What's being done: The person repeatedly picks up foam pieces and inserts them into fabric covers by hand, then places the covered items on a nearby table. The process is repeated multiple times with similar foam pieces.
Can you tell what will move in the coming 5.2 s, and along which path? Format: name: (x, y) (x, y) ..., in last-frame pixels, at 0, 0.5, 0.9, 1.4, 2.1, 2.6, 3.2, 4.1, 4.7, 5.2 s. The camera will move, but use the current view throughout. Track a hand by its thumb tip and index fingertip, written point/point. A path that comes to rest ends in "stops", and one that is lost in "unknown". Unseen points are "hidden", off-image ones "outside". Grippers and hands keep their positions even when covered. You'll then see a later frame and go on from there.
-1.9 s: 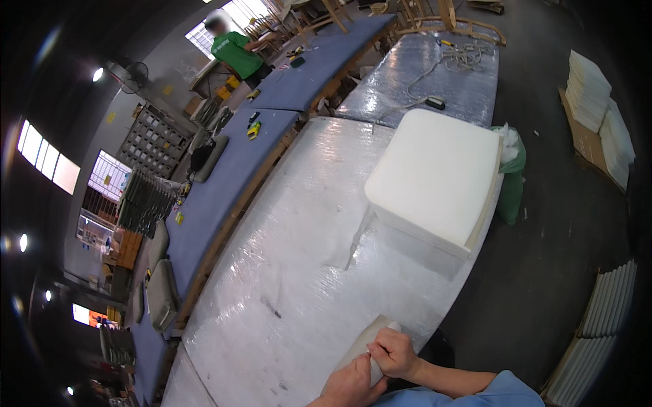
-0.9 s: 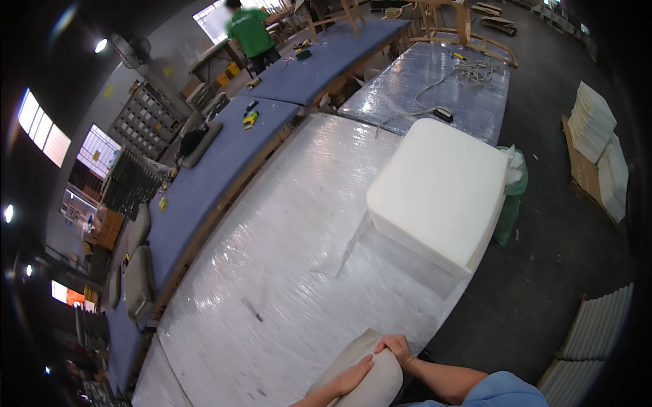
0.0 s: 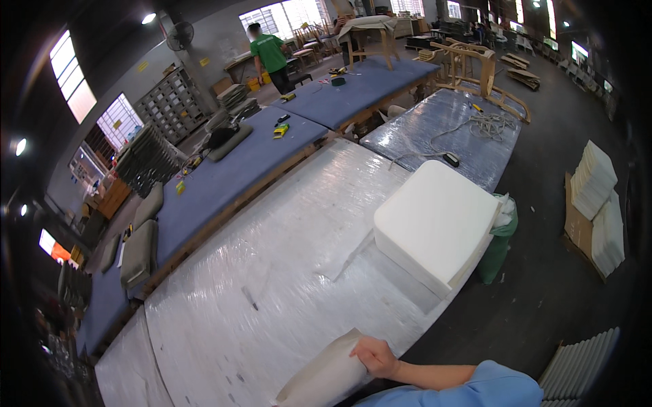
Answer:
foam cushion in beige fabric cover: (326, 376) (296, 377) (286, 406) (292, 403) (291, 389) (294, 392) outside outside outside outside
left hand: outside (220, 401)/(237, 395) outside/(249, 400) outside outside/(246, 401) (241, 406)/(253, 403) outside outside outside outside
right hand: (357, 353)/(354, 354) (330, 300)/(333, 312) (284, 404)/(263, 389) outside outside/(248, 403) outside/(251, 403) outside outside outside outside

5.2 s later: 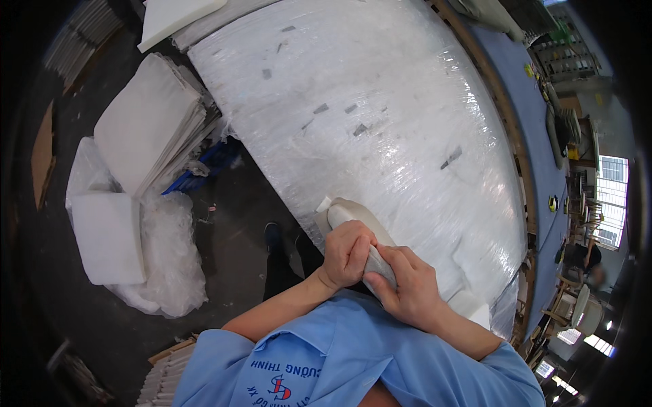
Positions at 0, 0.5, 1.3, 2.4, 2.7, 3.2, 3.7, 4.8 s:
foam cushion in beige fabric cover: (375, 259) (363, 262) (361, 265) (364, 269) (366, 278) (366, 268) (366, 271) (372, 269)
left hand: (366, 237)/(370, 244) (345, 227)/(357, 236) (320, 187)/(320, 189) (291, 204)/(301, 205) (310, 259)/(304, 248) (313, 255)/(303, 242) (316, 265)/(316, 260) (305, 256)/(312, 254)
right hand: (369, 278)/(380, 248) (372, 265)/(359, 250) (309, 215)/(312, 235) (335, 201)/(334, 212) (314, 230)/(317, 231) (321, 239)/(310, 237) (305, 252)/(305, 250) (298, 251)/(311, 244)

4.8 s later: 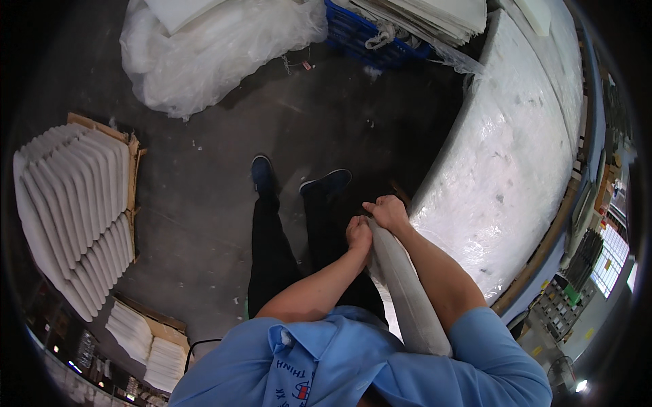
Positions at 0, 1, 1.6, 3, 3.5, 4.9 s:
foam cushion in beige fabric cover: (405, 288) (398, 300) (392, 306) (352, 293) (364, 296) (427, 305)
left hand: (363, 213)/(369, 218) (347, 228)/(357, 230) (360, 210)/(363, 223) (367, 246)/(371, 249) (379, 242)/(380, 244) (411, 279)/(394, 264)
right hand: (364, 202)/(376, 209) (357, 213)/(367, 218) (360, 212)/(362, 213) (349, 196)/(348, 195) (382, 221)/(387, 212) (444, 354)/(446, 337)

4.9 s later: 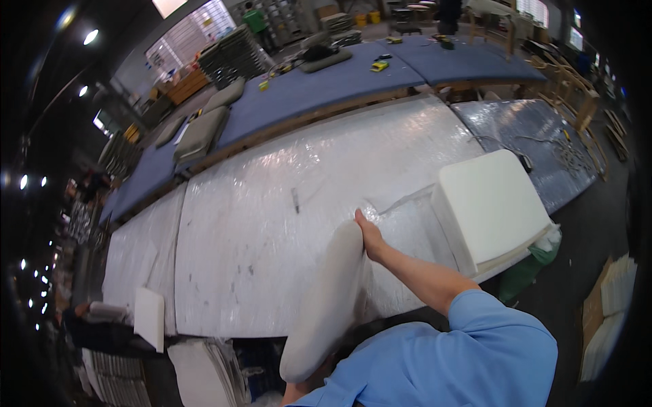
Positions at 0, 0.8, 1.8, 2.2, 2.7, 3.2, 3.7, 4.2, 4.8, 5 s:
foam cushion in beige fabric cover: (328, 300) (298, 278) (323, 259) (321, 252) (320, 255) (320, 241) (321, 242) (328, 245) (324, 237) (321, 239)
left hand: (321, 329)/(332, 327) (290, 307)/(277, 272) (352, 316)/(318, 285) (320, 254)/(300, 237) (295, 198)/(283, 191) (283, 185)/(291, 179) (286, 175)/(299, 181) (286, 175)/(302, 186) (281, 176)/(283, 174) (275, 175)/(280, 179)
right hand: (359, 206)/(346, 225) (296, 252)/(286, 248) (310, 177)/(309, 179) (302, 176)/(305, 175) (295, 174)/(297, 184) (297, 158)/(299, 168) (284, 161)/(297, 167) (292, 162)/(293, 164) (285, 162)/(288, 171) (289, 170)/(288, 181)

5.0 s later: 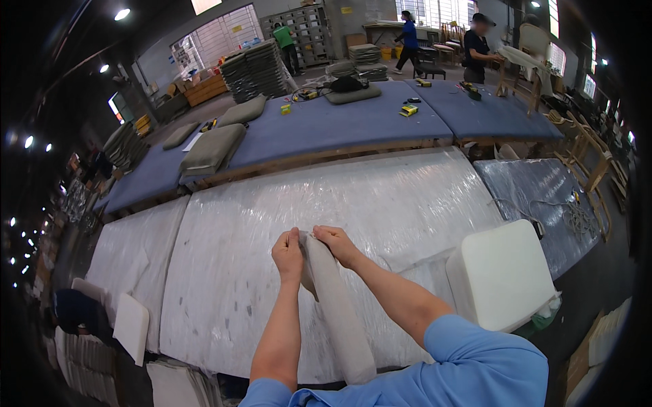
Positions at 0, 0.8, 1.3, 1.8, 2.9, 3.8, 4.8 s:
left hand: (296, 229)/(299, 233) (293, 231)/(300, 235) (293, 215)/(300, 219) (293, 201)/(298, 222) (298, 245)/(302, 238) (304, 232)/(312, 237) (305, 226)/(316, 239)
right hand: (313, 227)/(310, 238) (313, 232)/(307, 239) (316, 231)/(304, 242) (308, 237)/(302, 247) (320, 230)/(318, 230) (300, 210)/(315, 223) (311, 215)/(311, 214)

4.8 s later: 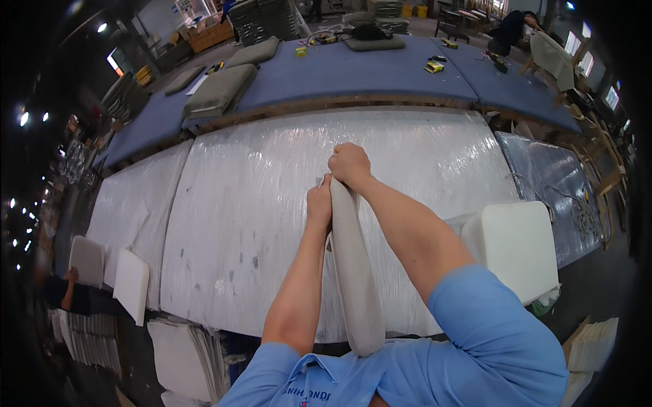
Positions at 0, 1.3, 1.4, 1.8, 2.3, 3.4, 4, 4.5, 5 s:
foam cushion in beige fabric cover: (354, 265) (354, 260) (346, 264) (358, 262) (355, 261) (366, 274) (354, 268) (359, 261) (333, 262)
left hand: (328, 172)/(338, 187) (334, 174)/(342, 182) (324, 175)/(332, 183) (334, 175)/(341, 187) (336, 172)/(340, 179) (344, 170)/(351, 181) (326, 168)/(333, 176) (332, 166)/(339, 172) (271, 191)/(285, 189)
right hand: (336, 160)/(335, 159) (330, 148)/(338, 158) (331, 165)/(333, 170) (337, 261)/(348, 254) (332, 220)/(334, 202) (347, 215)/(368, 179) (338, 262)/(359, 202) (365, 340)/(391, 288) (357, 332)/(383, 300)

